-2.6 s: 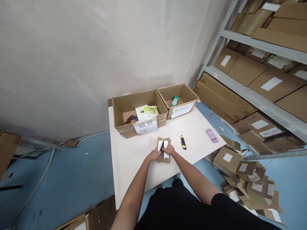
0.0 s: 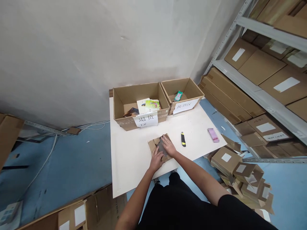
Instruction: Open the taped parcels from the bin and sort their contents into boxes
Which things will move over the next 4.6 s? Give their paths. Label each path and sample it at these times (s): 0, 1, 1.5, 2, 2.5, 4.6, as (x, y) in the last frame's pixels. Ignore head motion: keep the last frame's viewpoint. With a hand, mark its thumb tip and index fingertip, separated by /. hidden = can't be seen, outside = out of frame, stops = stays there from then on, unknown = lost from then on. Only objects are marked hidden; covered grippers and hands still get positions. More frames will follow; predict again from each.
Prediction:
small cardboard parcel with torn flaps: (160, 148) (163, 148) (149, 147) (130, 152) stops
translucent plastic wrap: (162, 148) (163, 149) (157, 146) (156, 149) (164, 139) (172, 145)
left hand: (165, 161)/(165, 158) (163, 161)/(166, 162) (154, 161)/(158, 160) (128, 168)/(133, 164) (159, 160)/(161, 153) (167, 142)/(166, 140)
right hand: (163, 145)/(160, 144) (166, 150)/(163, 143) (164, 144)/(160, 140) (167, 139)/(164, 134) (163, 149)/(162, 146) unknown

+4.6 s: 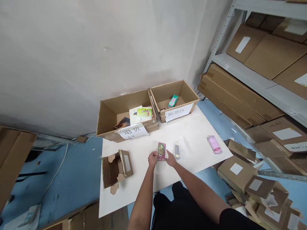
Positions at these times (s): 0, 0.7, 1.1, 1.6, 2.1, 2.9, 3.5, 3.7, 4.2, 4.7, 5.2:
small cardboard parcel with torn flaps: (117, 169) (117, 169) (117, 169) (117, 169) (117, 169) (117, 169) (117, 169) (117, 169) (120, 166) (129, 166) (152, 155)
translucent plastic wrap: (179, 150) (179, 150) (179, 150) (179, 150) (179, 150) (179, 150) (172, 155) (172, 154) (129, 167) (118, 182) (146, 170)
pink illustrated card packet: (161, 151) (161, 130) (159, 121) (159, 123) (147, 126) (147, 113) (147, 113) (147, 113) (147, 113) (147, 113) hidden
left hand: (159, 154)/(158, 152) (159, 145)/(154, 134) (167, 139)/(162, 127) (157, 139)/(150, 127) (142, 142)/(140, 130) (138, 138)/(138, 134) (164, 174)/(165, 167) (163, 169)/(164, 158) (124, 184)/(124, 174) (120, 193)/(124, 188) (143, 184)/(146, 183)

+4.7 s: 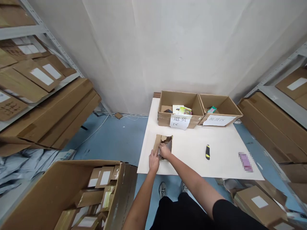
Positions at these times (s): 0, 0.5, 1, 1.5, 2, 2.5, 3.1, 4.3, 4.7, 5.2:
small cardboard parcel with torn flaps: (163, 146) (185, 143) (255, 175) outside outside outside hidden hidden hidden hidden
translucent plastic wrap: (164, 148) (188, 148) (280, 186) outside hidden hidden hidden hidden hidden hidden
oblong taped cardboard parcel: hidden hidden hidden hidden hidden hidden hidden (111, 204) (123, 196) (111, 205)
left hand: (160, 158)/(162, 157) (186, 156)/(188, 157) (270, 191)/(272, 192) outside outside (287, 202)/(299, 199) (174, 196)/(172, 182) (111, 217)/(103, 213) (123, 201)/(117, 196) (111, 211)/(106, 206)
right hand: (159, 151)/(157, 147) (194, 161)/(194, 152) (282, 204)/(282, 203) outside outside (305, 216)/(306, 206) (188, 186)/(184, 175) (115, 199)/(108, 196) (124, 197)/(119, 193) (113, 203)/(109, 202)

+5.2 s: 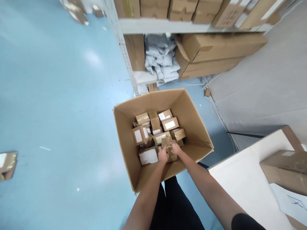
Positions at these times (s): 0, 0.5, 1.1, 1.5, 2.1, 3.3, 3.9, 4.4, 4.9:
oblong taped cardboard parcel: (169, 149) (195, 136) outside outside (271, 225) (278, 229) outside outside outside
left hand: (167, 153)/(166, 145) (188, 155)/(193, 144) outside outside (265, 225)/(276, 214) outside/(282, 222) outside/(282, 222) outside/(281, 225) outside
right hand: (172, 151)/(169, 145) (196, 155)/(196, 142) outside outside outside outside outside outside outside

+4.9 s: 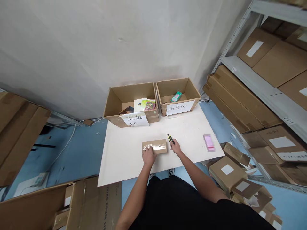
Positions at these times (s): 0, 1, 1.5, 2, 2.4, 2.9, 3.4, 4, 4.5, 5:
oblong taped cardboard parcel: (154, 148) (154, 147) (154, 147) (156, 146) (161, 144) (160, 143) (159, 143) (161, 147) (160, 147) (144, 147)
black and yellow utility knife: (171, 140) (170, 148) (174, 151) (165, 133) (177, 138) (177, 146) (176, 151) (172, 135) (171, 143) (155, 149)
left hand: (157, 154)/(153, 146) (162, 153)/(158, 144) (160, 152)/(159, 144) (152, 153)/(150, 150) (160, 153)/(163, 142) (164, 150)/(161, 140) (164, 149)/(161, 140) (159, 153)/(153, 147) (157, 156)/(154, 149) (142, 163)/(142, 153)
right hand: (170, 141)/(171, 142) (169, 146)/(171, 150) (172, 150)/(174, 154) (159, 137)/(164, 136) (171, 142)/(176, 140) (175, 143)/(177, 148) (174, 150)/(177, 154) (166, 140)/(172, 138) (170, 139)/(168, 142) (152, 145)/(152, 148)

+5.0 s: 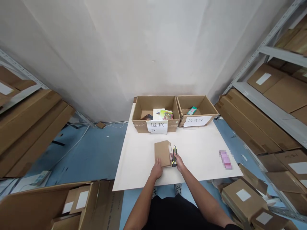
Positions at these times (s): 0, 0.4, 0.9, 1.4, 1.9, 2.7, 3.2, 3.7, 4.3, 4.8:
oblong taped cardboard parcel: (163, 153) (152, 157) (153, 157) (153, 157) (153, 156) (155, 154) (168, 149) (177, 146) (180, 146) (180, 146)
black and yellow utility knife: (174, 157) (161, 159) (155, 151) (152, 148) (153, 152) (170, 157) (183, 144) (225, 156) (228, 156) (217, 152)
smartphone with pink screen: (225, 160) (225, 160) (225, 160) (225, 160) (225, 160) (225, 160) (225, 160) (224, 155) (222, 156) (216, 149)
left hand: (160, 170)/(160, 160) (145, 160)/(143, 152) (153, 163)/(149, 149) (153, 166)/(149, 150) (152, 165)/(148, 149) (155, 162)/(149, 149) (168, 160)/(165, 151) (176, 157)/(173, 150) stops
right hand: (172, 152)/(171, 155) (159, 155)/(160, 158) (155, 153)/(155, 148) (153, 150)/(151, 145) (154, 159)/(152, 151) (165, 160)/(172, 154) (178, 148)/(184, 144) (221, 156)/(225, 158) (224, 156)/(229, 157) (215, 155)/(218, 152)

